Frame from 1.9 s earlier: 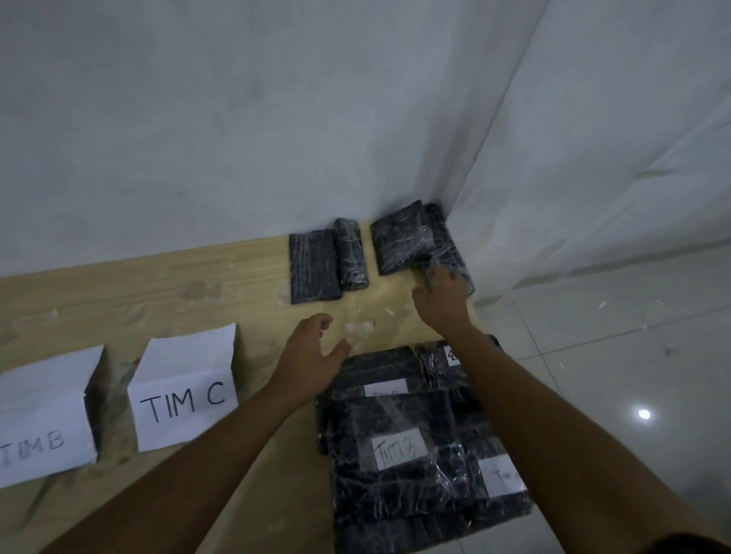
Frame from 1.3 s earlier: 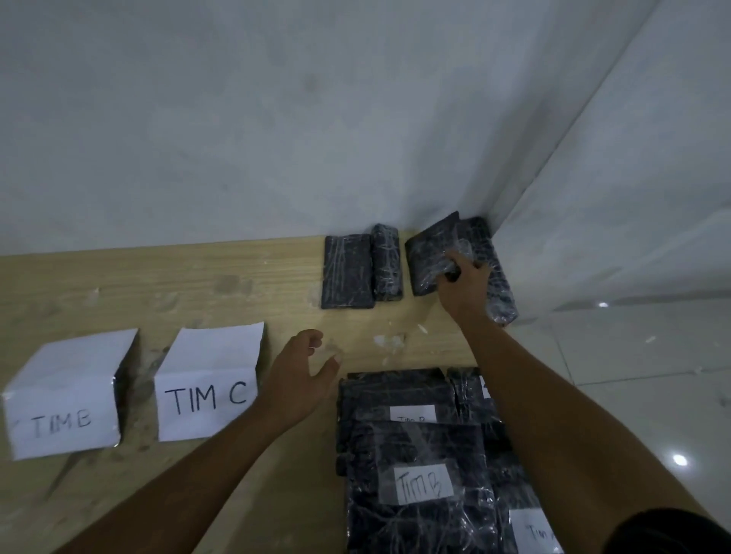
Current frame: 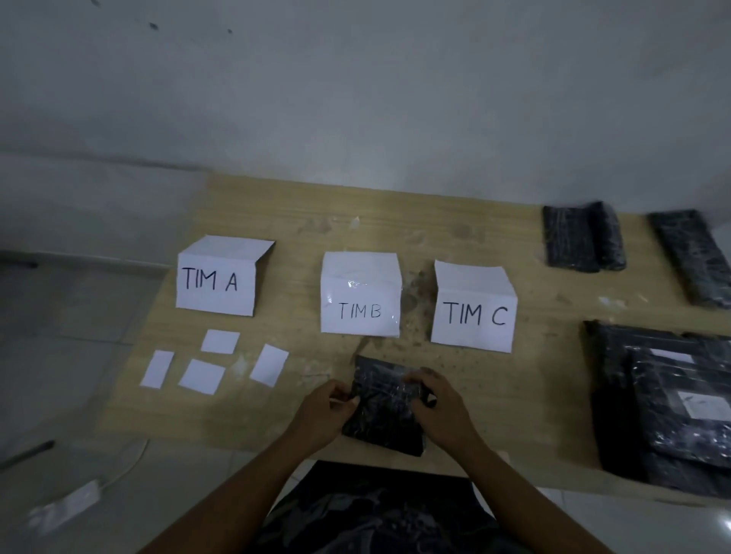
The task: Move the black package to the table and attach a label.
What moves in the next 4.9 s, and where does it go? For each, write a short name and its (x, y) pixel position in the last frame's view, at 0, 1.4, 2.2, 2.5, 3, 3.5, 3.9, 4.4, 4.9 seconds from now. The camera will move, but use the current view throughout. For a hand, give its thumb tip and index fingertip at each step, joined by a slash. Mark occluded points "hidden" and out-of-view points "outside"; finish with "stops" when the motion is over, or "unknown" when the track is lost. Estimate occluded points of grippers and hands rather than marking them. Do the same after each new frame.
square black wrapped package: (386, 404) (384, 401) (386, 406) (386, 406) (386, 406) (391, 399) (410, 389) (398, 385) (398, 385)
white TIM C label: (270, 364) (272, 356) (369, 359) (388, 380) (394, 410) (386, 404) (388, 407) (403, 395) (397, 395)
left hand: (358, 395)/(354, 391) (279, 366)/(263, 346) (367, 356)/(354, 334) (379, 367)/(375, 355) (366, 404)/(359, 397) (354, 398)/(349, 385) (361, 398)/(361, 394) (377, 383)/(377, 381) (367, 386)/(361, 373)
right hand: (414, 399)/(400, 381) (412, 381)/(415, 363) (392, 371)/(406, 332) (401, 373)/(411, 345) (411, 407)/(421, 402) (403, 408)/(422, 389) (415, 400)/(435, 388) (430, 383)/(424, 397) (418, 398)/(433, 384)

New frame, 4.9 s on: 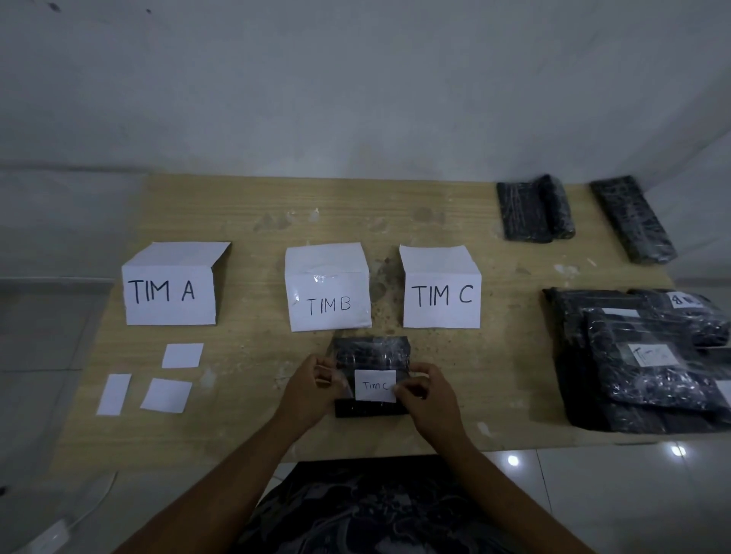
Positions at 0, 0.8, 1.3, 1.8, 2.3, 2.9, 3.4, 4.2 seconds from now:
square black wrapped package: (371, 375) (373, 376) (392, 365) (462, 362) (619, 347) (730, 336) outside outside
white TIM C label: (375, 386) (373, 383) (396, 369) (461, 369) (613, 353) outside stops
left hand: (344, 381)/(336, 369) (360, 373)/(338, 359) (361, 339)/(366, 342) (429, 333)/(444, 347) (555, 316)/(559, 325) (712, 313)/(701, 308) (711, 308)/(703, 305) (625, 246)/(610, 245)
right hand: (395, 385)/(408, 369) (386, 379)/(407, 368) (423, 356)/(413, 354) (501, 361)/(499, 360) (667, 349)/(666, 354) outside outside (636, 247)/(671, 240)

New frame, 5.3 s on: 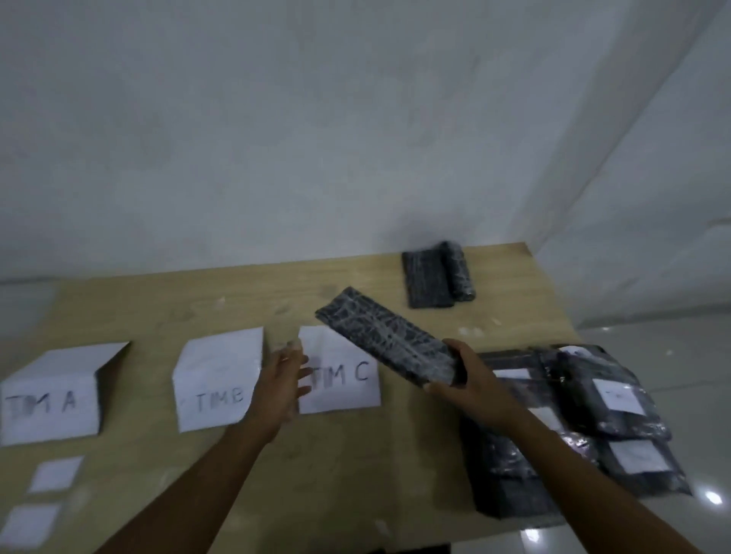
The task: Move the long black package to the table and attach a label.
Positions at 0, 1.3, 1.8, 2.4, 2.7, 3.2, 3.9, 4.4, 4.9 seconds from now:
long black wrapped package: (391, 338) (240, 494) (238, 488) (238, 484) (241, 483) (239, 498) (239, 498) (239, 498) (242, 492)
white TIM C label: (29, 524) (29, 524) (29, 521) (83, 539) (100, 537) (180, 458) (242, 469) (239, 502) (241, 493)
left hand: (300, 349)/(305, 351) (140, 504)/(136, 506) (65, 528)/(17, 521) (84, 549)/(46, 535) (65, 543)/(27, 531) (141, 452)/(110, 435) (203, 465)/(203, 461) (207, 503)/(193, 494) (206, 498)/(192, 477)
right hand: (424, 383)/(441, 338) (240, 508)/(278, 440) (152, 510)/(187, 452) (125, 527)/(149, 474) (138, 515)/(156, 472) (181, 473)/(197, 420) (257, 472)/(281, 495) (266, 485)/(271, 485) (267, 475)/(274, 475)

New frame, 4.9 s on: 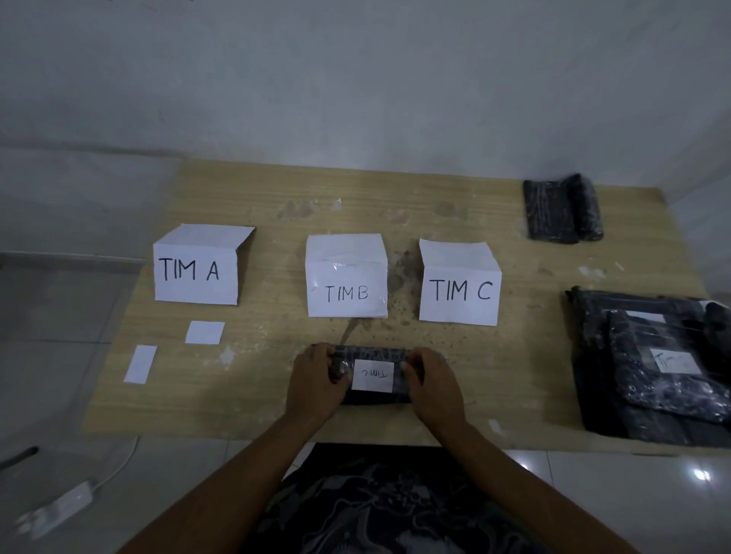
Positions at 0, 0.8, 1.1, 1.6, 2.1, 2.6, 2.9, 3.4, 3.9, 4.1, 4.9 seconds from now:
long black wrapped package: (375, 375) (375, 374) (390, 387) (431, 364) (564, 292) (671, 246) (651, 260) (641, 280) stops
white TIM C label: (373, 376) (374, 373) (386, 386) (432, 365) (579, 287) (703, 240) (674, 255) (661, 274) stops
left hand: (349, 373)/(333, 355) (338, 356)/(314, 338) (360, 359)/(326, 335) (435, 290)/(408, 268) (549, 295)/(536, 273) (664, 223)/(622, 217) (636, 237)/(607, 234) (632, 263)/(599, 259) (615, 242)/(603, 244) (601, 215)/(589, 216) (560, 210)/(528, 205)
right hand: (404, 364)/(409, 366) (423, 362)/(435, 347) (430, 390)/(439, 378) (442, 341)/(443, 324) (612, 289)/(618, 281) outside (718, 257)/(721, 279) (708, 277)/outside (699, 242)/(705, 253) (658, 223)/(660, 228) (603, 209)/(615, 211)

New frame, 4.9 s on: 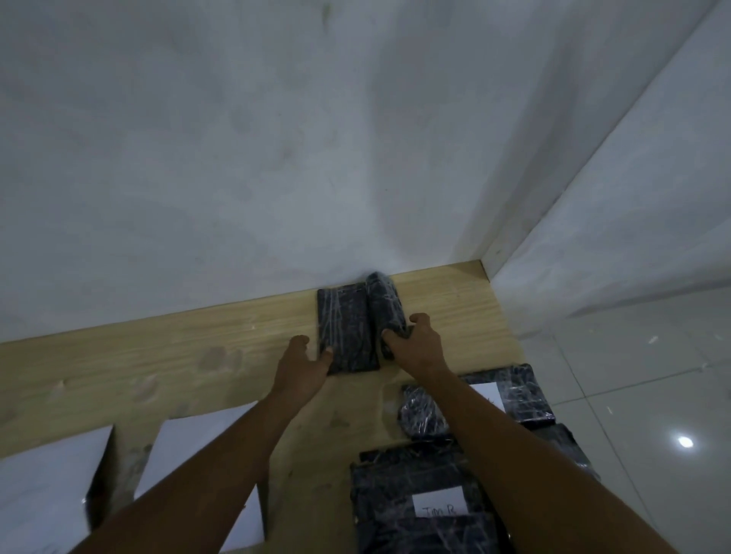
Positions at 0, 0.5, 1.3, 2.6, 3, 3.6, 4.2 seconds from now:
narrow black wrapped package: (388, 311) (282, 398) outside outside outside outside outside
left hand: (331, 346)/(306, 335) (220, 398)/(221, 386) outside outside outside outside outside
right hand: (386, 331)/(411, 320) (303, 415)/(319, 398) outside outside outside outside outside

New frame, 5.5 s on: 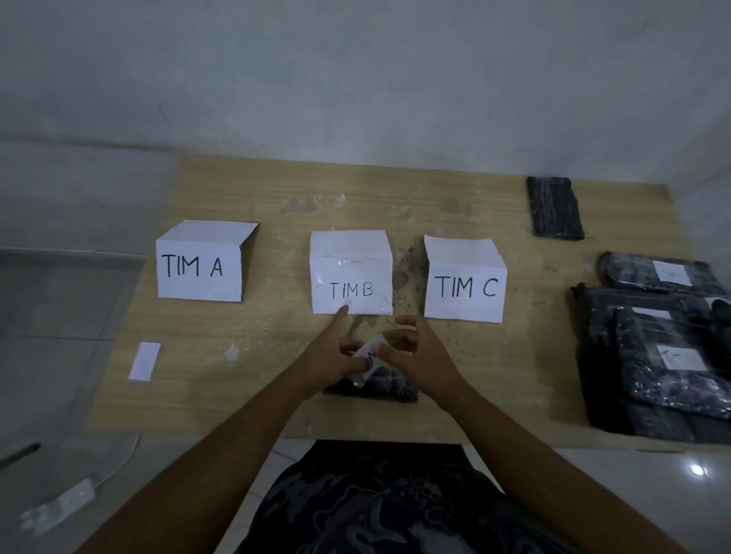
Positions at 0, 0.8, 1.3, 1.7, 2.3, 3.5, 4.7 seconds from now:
narrow black wrapped package: (372, 386) (372, 386) (363, 377) (366, 377) (376, 379) (664, 249) (703, 263)
white TIM C label: (370, 354) (372, 365) (366, 376) (368, 378) (369, 378) (642, 257) (688, 270)
left hand: (373, 363)/(348, 303) (333, 347)/(325, 336) (354, 368)/(336, 345) (355, 365)/(340, 351) (342, 361)/(337, 364) (594, 243)/(598, 246) (637, 257)/(629, 256)
right hand: (376, 346)/(394, 321) (387, 362)/(396, 346) (380, 371)/(393, 349) (387, 369)/(408, 356) (407, 368)/(417, 371) (700, 256)/(696, 257) (718, 247)/(723, 249)

